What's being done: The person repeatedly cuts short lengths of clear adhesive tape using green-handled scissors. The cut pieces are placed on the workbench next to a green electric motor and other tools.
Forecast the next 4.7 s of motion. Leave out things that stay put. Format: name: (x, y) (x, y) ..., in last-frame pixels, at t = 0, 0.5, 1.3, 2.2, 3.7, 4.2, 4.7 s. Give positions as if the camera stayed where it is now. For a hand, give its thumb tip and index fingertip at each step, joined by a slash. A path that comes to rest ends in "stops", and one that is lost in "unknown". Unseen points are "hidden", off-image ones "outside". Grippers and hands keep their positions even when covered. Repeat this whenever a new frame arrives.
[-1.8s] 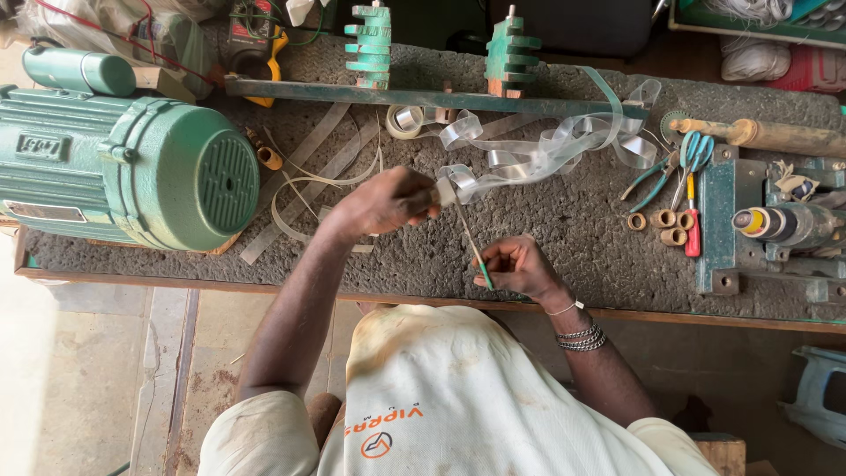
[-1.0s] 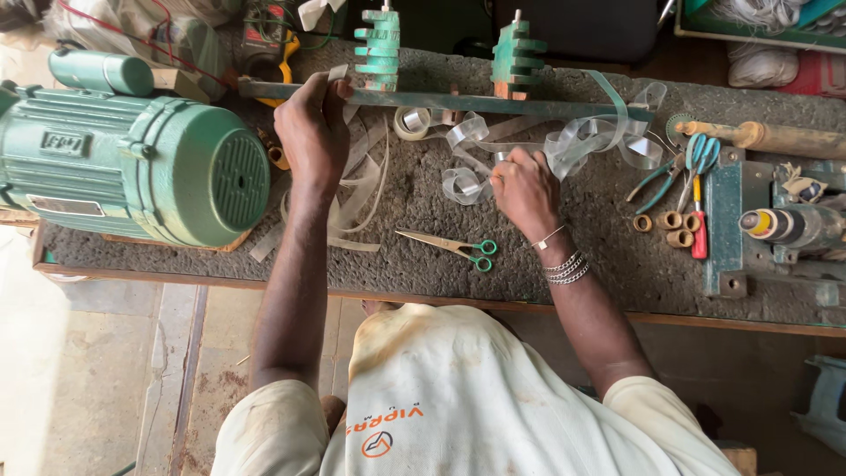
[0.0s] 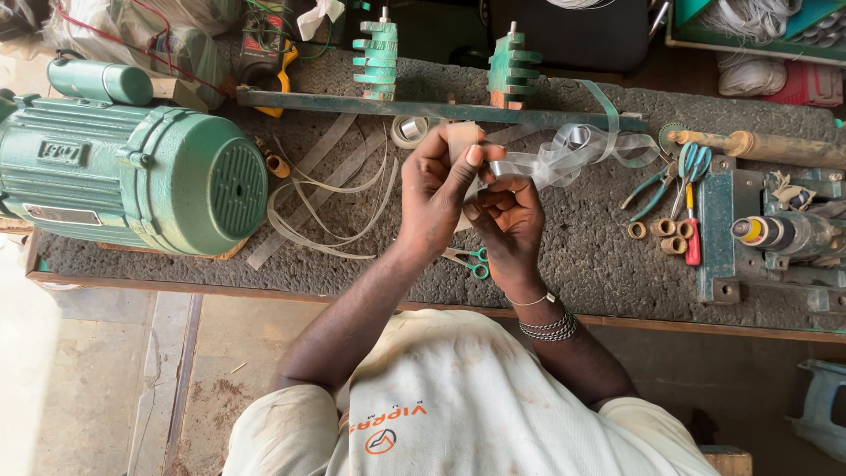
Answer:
green-handled scissors: (457, 257) (457, 257) (457, 257) (457, 257) (467, 261) (484, 244) (482, 243)
long curled clear tape: (558, 159) (552, 157) (551, 165) (556, 160) (536, 163) (545, 160) (548, 159)
short clear tape strip: (468, 178) (470, 188) (451, 188) (368, 173) (374, 234) (348, 221) (352, 220)
left hand: (478, 150)/(482, 135) (466, 152)/(491, 154) (421, 121)/(445, 127) (202, 103)/(199, 73) (433, 179)/(427, 205) (446, 195)/(436, 218) (449, 199)/(437, 221)
right hand: (468, 208)/(489, 185) (471, 215)/(493, 191) (462, 216)/(464, 200) (493, 202)/(490, 198) (499, 290)/(494, 279) (501, 290)/(480, 273) (496, 289)/(479, 271)

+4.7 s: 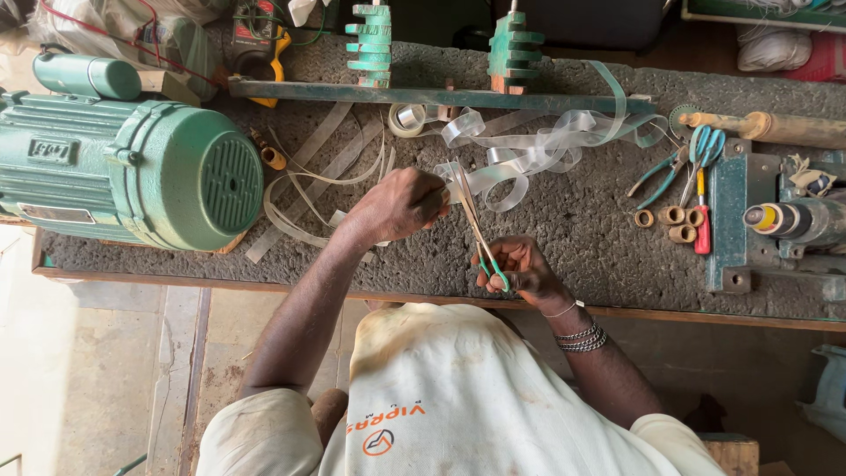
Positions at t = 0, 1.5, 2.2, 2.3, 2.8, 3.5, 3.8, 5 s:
green-handled scissors: (478, 238) (450, 254) (450, 254) (450, 254) (450, 254) (450, 254) (450, 254) (451, 247)
long curled clear tape: (549, 148) (552, 144) (553, 145) (550, 146) (543, 151) (543, 150) (541, 148) (533, 155)
short clear tape strip: (340, 219) (355, 115) (354, 150) stops
short clear tape strip: hidden hidden (459, 167) (460, 172) (456, 175) (395, 154) (390, 153) (336, 217)
left hand: (445, 192)/(434, 214) (396, 152)/(399, 157) (458, 138)/(464, 98) (460, 133)/(485, 113) (441, 129)/(468, 134) (287, 74)/(308, 68) (280, 78)/(299, 72) (433, 182)/(436, 200)
right hand: (495, 284)/(478, 264) (534, 185)/(551, 186) (461, 208)/(475, 190) (460, 209)/(476, 190) (458, 216)/(460, 203) (488, 225)/(485, 218) (488, 222)/(484, 216) (480, 248)/(483, 243)

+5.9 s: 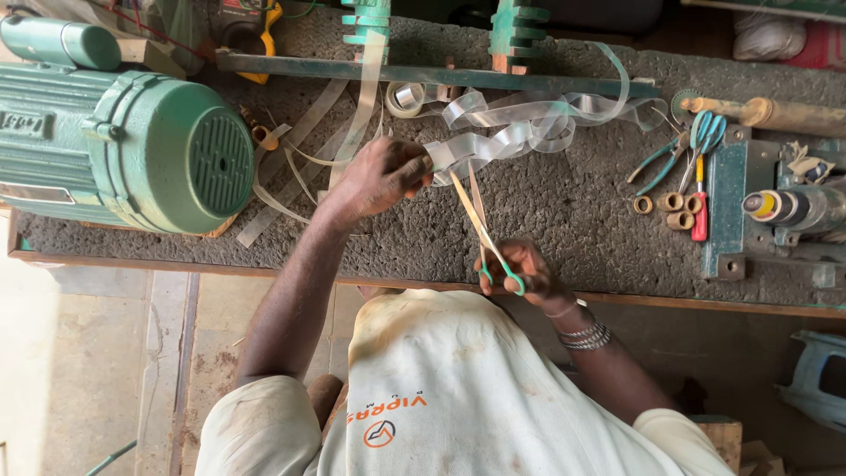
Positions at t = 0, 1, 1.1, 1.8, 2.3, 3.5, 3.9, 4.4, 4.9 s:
green-handled scissors: (484, 235) (480, 224) (477, 223) (459, 237) stops
short clear tape strip: (434, 159) (437, 160) (437, 159) (367, 103) (329, 97) (375, 102) stops
left hand: (431, 158)/(423, 184) (434, 174)/(430, 197) (431, 173)/(429, 196) (362, 95)/(356, 101) (316, 30)/(320, 35) (470, 107)/(496, 100) (469, 107)/(495, 103) (468, 109)/(494, 113) (324, 37)/(344, 41)
right hand: (510, 286)/(481, 268) (494, 269)/(478, 252) (490, 270)/(480, 252) (485, 215)/(490, 211) (536, 125)/(543, 109) (475, 187)/(471, 181) (471, 190)/(469, 182) (471, 191)/(470, 185) (493, 202)/(488, 196)

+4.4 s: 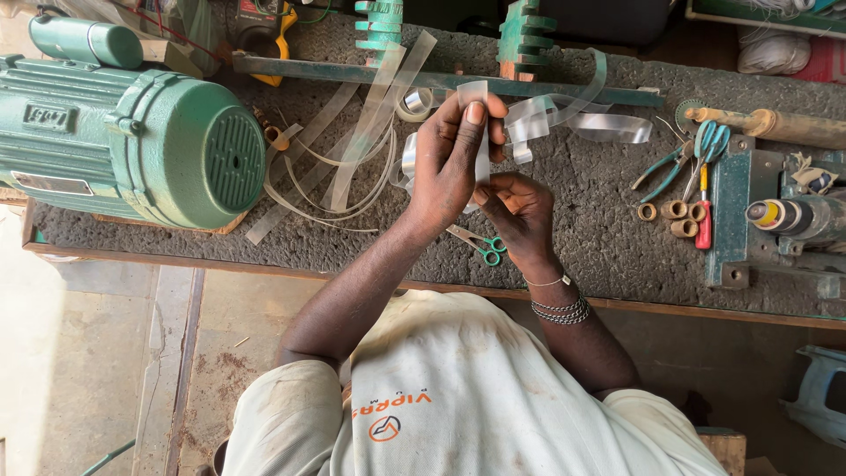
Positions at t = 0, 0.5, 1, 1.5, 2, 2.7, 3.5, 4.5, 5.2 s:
green-handled scissors: (469, 238) (469, 238) (469, 238) (469, 238) (469, 238) (462, 231) (491, 242) (485, 214) (480, 217)
left hand: (477, 110)/(503, 114) (340, 39)/(359, 43) (285, 48)/(302, 43) (422, 139)/(441, 130) (446, 171)/(450, 185) (427, 160)/(424, 182) (434, 145)/(429, 170) (448, 168)/(441, 188) (440, 166)/(435, 189)
right hand: (478, 192)/(477, 186) (499, 204)/(494, 198) (506, 201)/(502, 195) (501, 187)/(498, 180) (528, 174)/(529, 163) (491, 250)/(494, 241) (502, 285)/(486, 269) (495, 263)/(480, 245) (483, 261)/(481, 247)

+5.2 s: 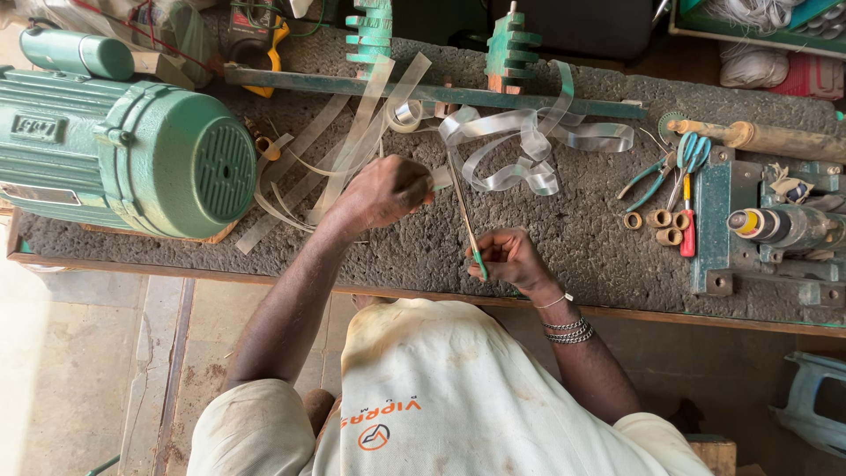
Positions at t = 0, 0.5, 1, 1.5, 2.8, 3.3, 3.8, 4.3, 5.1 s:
green-handled scissors: (468, 227) (447, 236) stops
long curled clear tape: (531, 135) (531, 135) (525, 129) (541, 138) (525, 143) (529, 143) (531, 140) (532, 137) (506, 139)
short clear tape strip: (439, 178) (364, 153) (322, 131) (475, 103) (375, 218) (375, 218) (375, 218) (375, 218) hidden
left hand: (429, 178)/(424, 200) (359, 106)/(351, 114) (309, 73)/(314, 77) (493, 126)/(509, 96) (463, 114)/(489, 116) (292, 48)/(312, 44) (286, 55)/(297, 47) (256, 65)/(266, 46) (453, 181)/(449, 201)
right hand: (472, 271)/(470, 257) (461, 236)/(466, 232) (470, 135)/(476, 147) (474, 183)/(468, 188) (471, 195)/(473, 178) (495, 211)/(490, 207) (505, 204)/(499, 202) (506, 191)/(500, 192) (498, 152)/(508, 150)

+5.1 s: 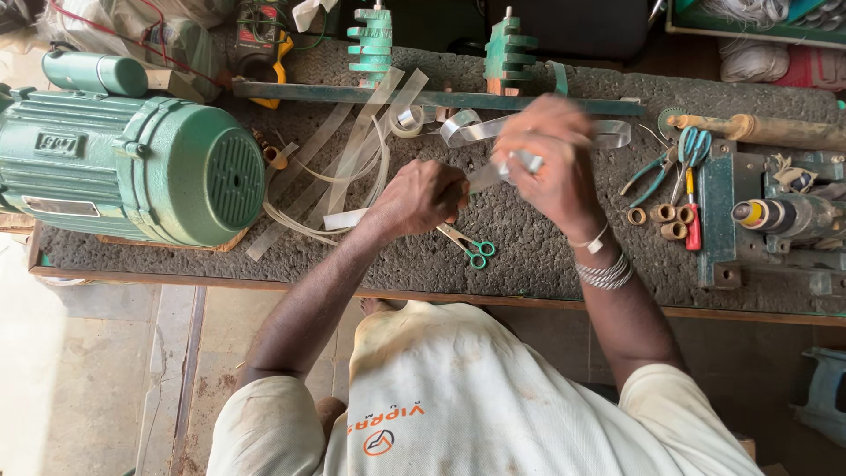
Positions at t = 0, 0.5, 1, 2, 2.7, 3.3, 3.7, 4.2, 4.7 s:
green-handled scissors: (456, 238) (455, 239) (478, 241) (482, 231) (476, 242) (465, 242) stops
long curled clear tape: (509, 140) (528, 132) stops
short clear tape strip: hidden hidden hidden (458, 182) (428, 197) (339, 127) (336, 123) (427, 103) (343, 28)
left hand: (458, 183)/(455, 203) (432, 174)/(430, 196) (430, 164)/(423, 189) (453, 182)/(442, 205) (420, 182)/(428, 185) (333, 75)/(319, 91) (320, 87)/(314, 104) (444, 135)/(460, 114) (376, 84)/(340, 44)
right hand: (502, 153)/(511, 151) (485, 261)/(482, 244) (509, 260)/(516, 254) (499, 275)/(480, 258) (487, 272)/(484, 257) (432, 181)/(439, 165) (409, 162)/(397, 132) (498, 208)/(512, 137) (488, 239)/(480, 225)

